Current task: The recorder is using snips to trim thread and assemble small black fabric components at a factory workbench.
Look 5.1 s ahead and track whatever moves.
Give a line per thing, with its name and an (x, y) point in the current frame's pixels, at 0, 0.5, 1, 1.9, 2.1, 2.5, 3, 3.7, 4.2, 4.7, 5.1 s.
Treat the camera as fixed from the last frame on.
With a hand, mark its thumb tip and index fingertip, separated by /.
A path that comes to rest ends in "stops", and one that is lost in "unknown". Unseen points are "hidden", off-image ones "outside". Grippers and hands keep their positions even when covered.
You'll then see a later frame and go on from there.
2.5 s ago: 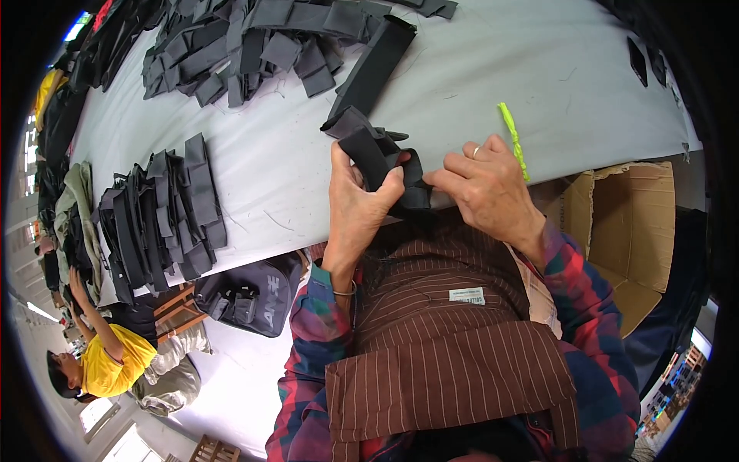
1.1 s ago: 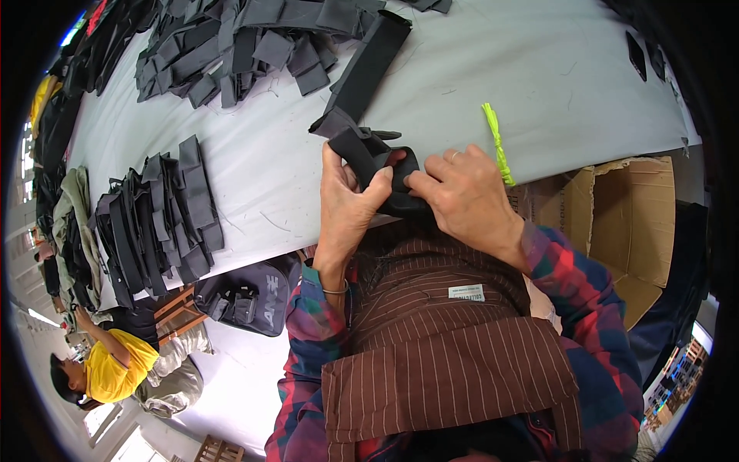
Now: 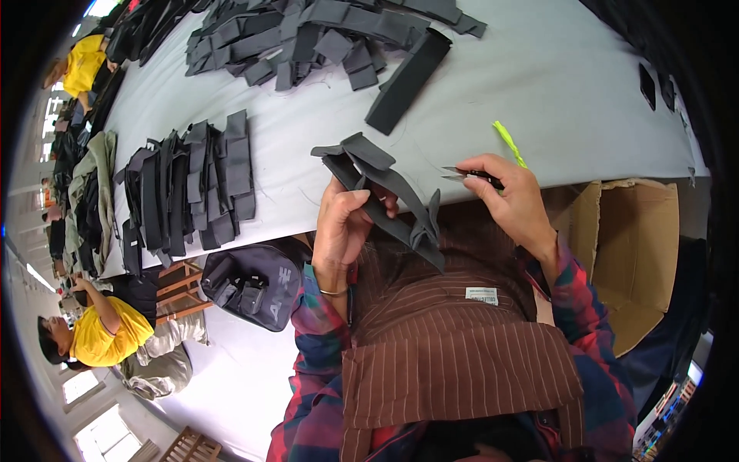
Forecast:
black fabric strap piece: (385, 196) (348, 204) (137, 166) hidden hidden hidden hidden hidden hidden hidden hidden
black fabric strap piece: (408, 81) (408, 81) (408, 81) (432, 96) (411, 125) (373, 157) (380, 167) (376, 173) (375, 166) (352, 170) (331, 167)
black thread snips with neon yellow cord: (476, 177) (446, 174) (454, 164) (493, 163) (493, 151) (432, 120) (400, 106) (428, 140) (417, 154) (417, 183) (413, 199)
left hand: (362, 191)/(370, 154) (335, 200)/(331, 151) (152, 174)/(129, 167) (411, 115)/(422, 74) (385, 146)/(403, 106) (351, 180)/(368, 138) (360, 190)/(380, 149) (347, 193)/(371, 155) (356, 181)/(370, 161) (353, 211)/(358, 164) (365, 189)/(353, 169)
right hand: (471, 180)/(467, 167) (446, 181)/(441, 168) (451, 170)/(446, 159) (484, 168)/(480, 155) (487, 155)/(484, 141) (429, 119)/(425, 114) (398, 104)/(399, 109) (418, 150)/(416, 151) (403, 166)/(396, 159) (411, 189)/(393, 174) (400, 208)/(390, 195)

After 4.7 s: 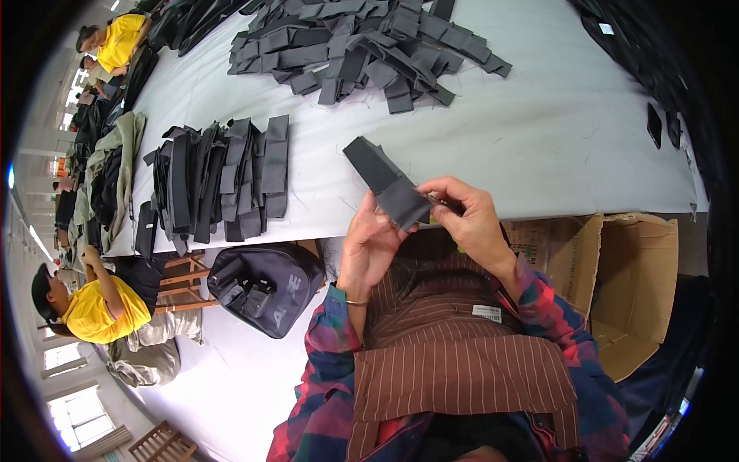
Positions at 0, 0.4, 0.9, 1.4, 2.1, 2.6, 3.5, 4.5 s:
black fabric strap piece: (387, 182) (368, 177) (386, 169) (366, 165) (364, 167) (404, 170) (382, 183) (404, 189)
black thread snips with neon yellow cord: (442, 201) (437, 214) (444, 194) (423, 217) (436, 211) (441, 196) (433, 208) (442, 199)
left hand: (384, 219)/(391, 179) (394, 203)/(385, 183) (400, 193)/(395, 172) (388, 190)/(385, 173) (381, 189)/(383, 175) (416, 212)/(402, 183) (408, 230)/(397, 169) (415, 215)/(410, 182)
right hand: (435, 207)/(422, 191) (425, 221)/(418, 209) (428, 206)/(424, 184) (420, 225)/(419, 211) (437, 220)/(434, 205) (424, 211)/(420, 196) (428, 227)/(423, 204) (435, 202)/(420, 181)

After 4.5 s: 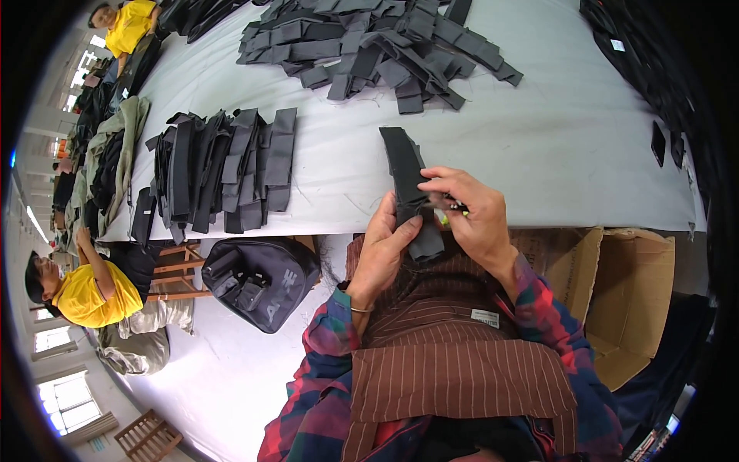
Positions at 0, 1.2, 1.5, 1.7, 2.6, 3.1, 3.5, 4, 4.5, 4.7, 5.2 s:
black fabric strap piece: (410, 191) (426, 206) (408, 202) (407, 203) (410, 202) (428, 196) (420, 142) (420, 177) (431, 169) (431, 172) (415, 178)
black thread snips with neon yellow cord: (447, 203) (444, 202) (475, 207) (467, 197) (458, 198) (445, 217) (527, 156) (445, 230) (461, 209) (461, 201) (480, 205)
left hand: (419, 218)/(415, 184) (415, 225)/(417, 208) (399, 215)/(400, 203) (398, 213)/(400, 199) (401, 220)/(403, 208) (410, 227)/(418, 211) (398, 198)/(397, 193) (420, 214)/(404, 173) (414, 198)/(423, 186) (424, 201)/(430, 189) (413, 198)/(413, 183)
right hand: (439, 205)/(427, 184) (426, 204)/(429, 194) (453, 216)/(455, 215) (456, 208)/(457, 195) (449, 211)/(450, 196) (446, 217)/(448, 206) (504, 153)/(505, 140) (441, 232)/(437, 218) (439, 210)/(445, 200) (441, 204)/(446, 195) (459, 204)/(454, 189)

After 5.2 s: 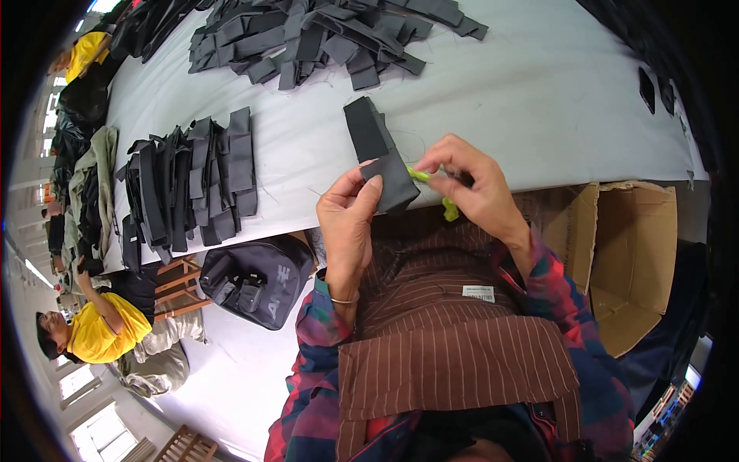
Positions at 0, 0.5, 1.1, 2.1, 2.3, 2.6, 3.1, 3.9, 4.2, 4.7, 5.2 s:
black fabric strap piece: (380, 156) (401, 199) (385, 246) (390, 246) (375, 246) (376, 245) (377, 246) (380, 252) (373, 249) (377, 252) (375, 235)
black thread snips with neon yellow cord: (455, 176) (450, 163) (435, 165) (411, 163) (409, 177) (406, 218) (398, 218) (376, 230) (404, 206) (403, 200) (446, 164)
left hand: (380, 179)/(379, 162) (398, 204)/(387, 160) (366, 190)/(378, 183) (364, 188)/(374, 191) (350, 189)/(352, 202) (338, 184)/(345, 202) (335, 186)/(361, 175) (332, 188)/(365, 183) (323, 190)/(352, 187) (335, 188)/(357, 188) (376, 235)/(380, 207)
right hand: (432, 178)/(423, 163) (418, 172)/(418, 176) (429, 177)/(423, 154) (394, 177)/(395, 163) (398, 191)/(398, 174) (405, 226)/(402, 211) (396, 222)/(396, 213) (375, 236)/(375, 224) (398, 214)/(399, 202) (390, 214)/(387, 190) (421, 181)/(422, 177)

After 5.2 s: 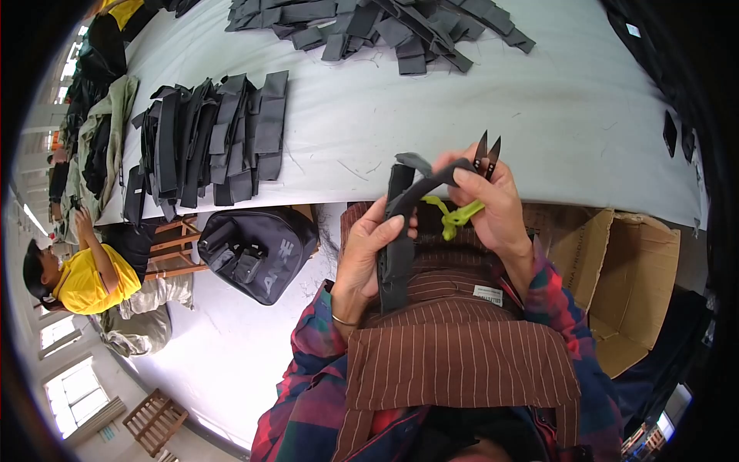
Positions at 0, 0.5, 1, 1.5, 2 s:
black fabric strap piece: (402, 219) (407, 210) (407, 212) (399, 199) (401, 199)
black thread snips with neon yellow cord: (485, 162) (443, 190) (457, 166) (438, 186) (457, 173)
left hand: (403, 219)/(408, 193) (411, 218)/(397, 170) (420, 217)/(403, 184) (408, 201)/(392, 175) (413, 206)/(398, 177)
right hand: (458, 173)/(459, 170) (427, 210)/(423, 177) (439, 170)/(437, 163) (435, 196)/(434, 174) (442, 180)/(446, 157)

